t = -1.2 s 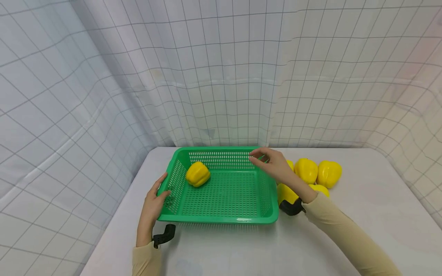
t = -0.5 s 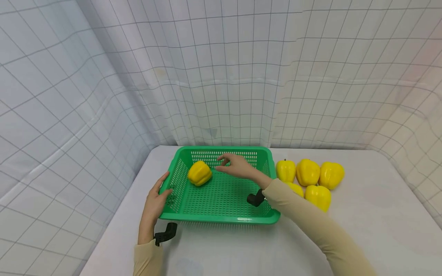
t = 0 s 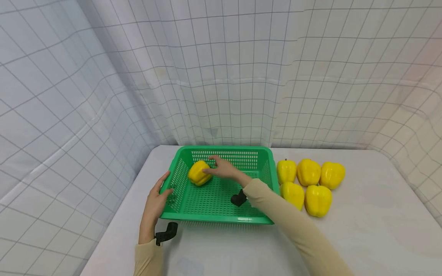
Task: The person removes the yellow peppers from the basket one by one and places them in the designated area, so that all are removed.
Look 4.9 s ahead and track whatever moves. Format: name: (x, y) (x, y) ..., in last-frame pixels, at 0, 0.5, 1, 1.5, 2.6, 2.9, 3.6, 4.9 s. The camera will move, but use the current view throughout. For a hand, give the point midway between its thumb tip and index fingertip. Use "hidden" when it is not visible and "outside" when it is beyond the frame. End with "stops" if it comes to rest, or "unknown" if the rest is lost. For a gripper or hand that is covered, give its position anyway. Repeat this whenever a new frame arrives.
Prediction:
yellow bell pepper: (200, 173) (200, 173) (199, 174) (202, 178) (220, 186) (221, 187) (223, 179) (243, 167)
right hand: (199, 164) (194, 165) (192, 166) (194, 171) (208, 179) (209, 180) (211, 173) (232, 159)

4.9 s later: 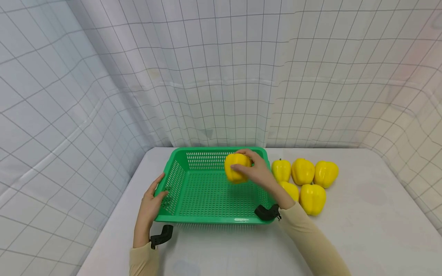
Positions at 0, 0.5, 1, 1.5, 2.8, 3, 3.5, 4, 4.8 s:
yellow bell pepper: (238, 168) (257, 168) (284, 170) (315, 174) (344, 191) (342, 193) (339, 196) (337, 197) (335, 195)
right hand: (227, 160) (247, 160) (276, 161) (308, 166) (335, 183) (333, 185) (330, 188) (329, 188) (329, 184)

